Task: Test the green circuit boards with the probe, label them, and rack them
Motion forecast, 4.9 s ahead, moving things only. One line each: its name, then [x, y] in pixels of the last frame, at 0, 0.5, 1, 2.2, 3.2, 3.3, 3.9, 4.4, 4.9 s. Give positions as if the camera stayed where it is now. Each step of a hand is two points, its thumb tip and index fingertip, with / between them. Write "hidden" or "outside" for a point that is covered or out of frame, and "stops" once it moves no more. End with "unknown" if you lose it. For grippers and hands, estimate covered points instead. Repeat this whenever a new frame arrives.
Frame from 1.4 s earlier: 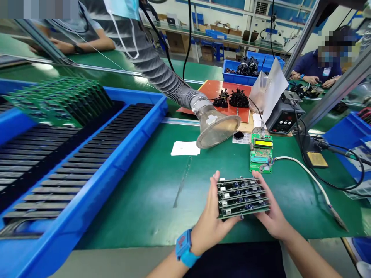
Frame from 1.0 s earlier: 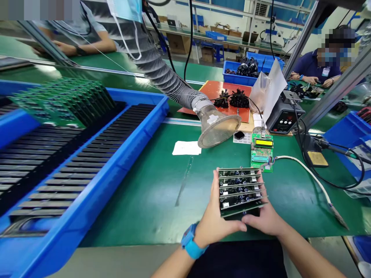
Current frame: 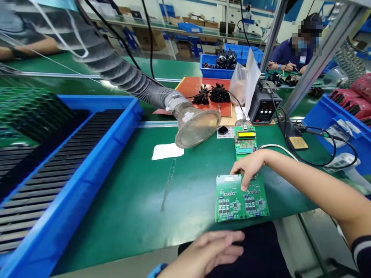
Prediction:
test probe with white cable: [319, 192] [319, 192] [319, 192] [278, 164] [273, 163] stops
green circuit board: [241, 197] [239, 195] [254, 194] [257, 194] stops
left hand: [232, 238]/[242, 242] [224, 165]/[228, 171] [238, 215]/[233, 193] [246, 188]/[244, 164] [246, 194]/[246, 167] stops
right hand: [244, 195]/[235, 189] [265, 230]/[252, 224] [272, 188]/[263, 183] [271, 166]/[272, 158] [267, 167]/[267, 158] stops

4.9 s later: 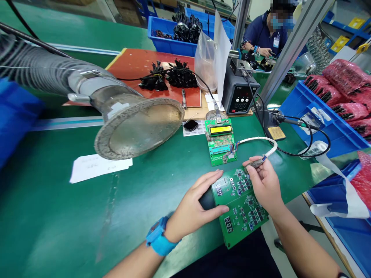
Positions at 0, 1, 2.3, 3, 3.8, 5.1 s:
test probe with white cable: [257, 163] [255, 161] [255, 162] [255, 162] [269, 187] [268, 193]
right hand: [250, 167]/[249, 161] [248, 165]/[247, 161] [248, 166]/[247, 162] [247, 167]/[248, 161] [261, 193]/[260, 183] [259, 197]/[256, 191]

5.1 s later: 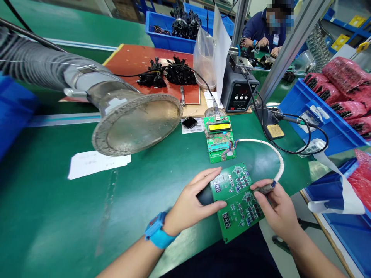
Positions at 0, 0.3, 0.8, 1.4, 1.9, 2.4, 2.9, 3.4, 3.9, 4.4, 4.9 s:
test probe with white cable: [265, 189] [265, 189] [266, 189] [266, 189] [276, 179] [273, 175] [275, 175] [271, 174] [260, 162] [255, 162] [255, 163]
green circuit board: [236, 202] [236, 201] [236, 201] [236, 201] [220, 188] [198, 188] [174, 189] stops
green circuit board: hidden hidden hidden hidden [244, 217] [244, 217] [243, 199] [245, 200] [242, 201] [240, 200] [239, 201]
left hand: [225, 202]/[224, 170] [225, 202]/[224, 171] [223, 200]/[224, 178] [218, 192]/[222, 180] [198, 183]/[198, 174] unknown
right hand: [257, 193]/[254, 188] [258, 194]/[255, 188] [258, 194]/[256, 187] [257, 193]/[255, 188] [273, 178]/[272, 172] [269, 174]/[269, 169] [270, 175]/[270, 169] [269, 173]/[267, 167] [254, 165]/[254, 158] [249, 166]/[248, 157] [248, 167]/[248, 159]

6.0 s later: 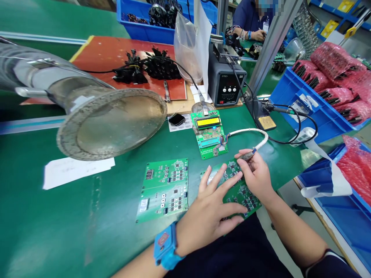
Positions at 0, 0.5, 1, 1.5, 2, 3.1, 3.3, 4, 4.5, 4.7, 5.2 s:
test probe with white cable: [246, 156] [247, 156] [247, 156] [260, 176] [258, 179] [258, 180] [259, 180] [258, 181] [259, 181] [259, 181] [264, 164]
green circuit board: [232, 195] [232, 195] [232, 195] [233, 194] [232, 195] [232, 195] [233, 195] [233, 195] [233, 194] [233, 194] [192, 191]
left hand: [237, 214]/[246, 210] [238, 217]/[237, 181] [237, 217]/[237, 179] [239, 220]/[235, 179] [237, 215]/[235, 180] [239, 220]/[232, 176] [248, 235]/[229, 170] [243, 227]/[228, 171] [247, 227]/[231, 170] [245, 229]/[231, 171] [198, 225]/[195, 158]
right hand: [240, 161]/[238, 154] [240, 161]/[239, 154] [240, 161]/[238, 154] [253, 181]/[250, 170] [251, 185]/[247, 176] [251, 185]/[248, 181] [251, 185]/[248, 181] [251, 185]/[248, 181] [251, 186]/[247, 182] [251, 185]/[247, 181] [256, 168]/[253, 161]

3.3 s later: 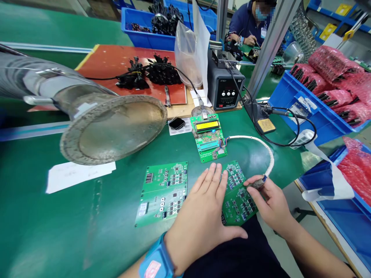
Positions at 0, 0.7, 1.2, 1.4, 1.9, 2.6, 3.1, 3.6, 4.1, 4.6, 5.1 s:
test probe with white cable: [257, 184] [257, 184] [257, 184] [258, 184] [262, 167] [242, 158] stops
green circuit board: [231, 198] [232, 198] [232, 198] [232, 198] [190, 195] [163, 192] stops
left hand: [247, 240]/[228, 174] [242, 231]/[227, 174] [246, 231]/[230, 173] [245, 234]/[230, 175] [197, 230]/[193, 162] [222, 218]/[217, 173] [239, 228]/[232, 182] [236, 223]/[239, 198] [239, 223]/[244, 214] [236, 228]/[231, 182] [237, 227]/[232, 186]
right hand: [250, 188]/[247, 185] [250, 188]/[247, 184] [250, 189]/[246, 185] [250, 189]/[246, 185] [254, 172]/[251, 164] [236, 163]/[233, 156] stops

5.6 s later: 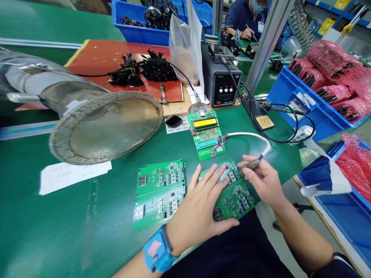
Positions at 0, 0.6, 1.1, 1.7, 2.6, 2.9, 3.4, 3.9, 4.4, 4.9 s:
test probe with white cable: [252, 164] [254, 179] [253, 180] [251, 181] [253, 182] [253, 182] [254, 182] [254, 182] [258, 170] [252, 159]
green circuit board: [227, 195] [228, 195] [227, 196] [227, 195] [228, 196] [229, 196] [228, 196] [228, 196] [221, 193] [165, 196]
left hand: [237, 222]/[232, 182] [237, 222]/[232, 182] [236, 224]/[231, 182] [237, 224]/[231, 182] [248, 219]/[238, 166] [248, 217]/[238, 166] [249, 239]/[230, 170] [244, 229]/[230, 169] [228, 231]/[222, 164] [176, 218]/[178, 167]
right hand: [243, 170]/[241, 159] [247, 185]/[244, 177] [246, 186]/[243, 180] [244, 186]/[241, 183] [247, 187]/[243, 183] [247, 188]/[243, 183] [247, 187]/[243, 183] [247, 187]/[243, 184] [253, 173]/[249, 166] [246, 162]/[244, 155]

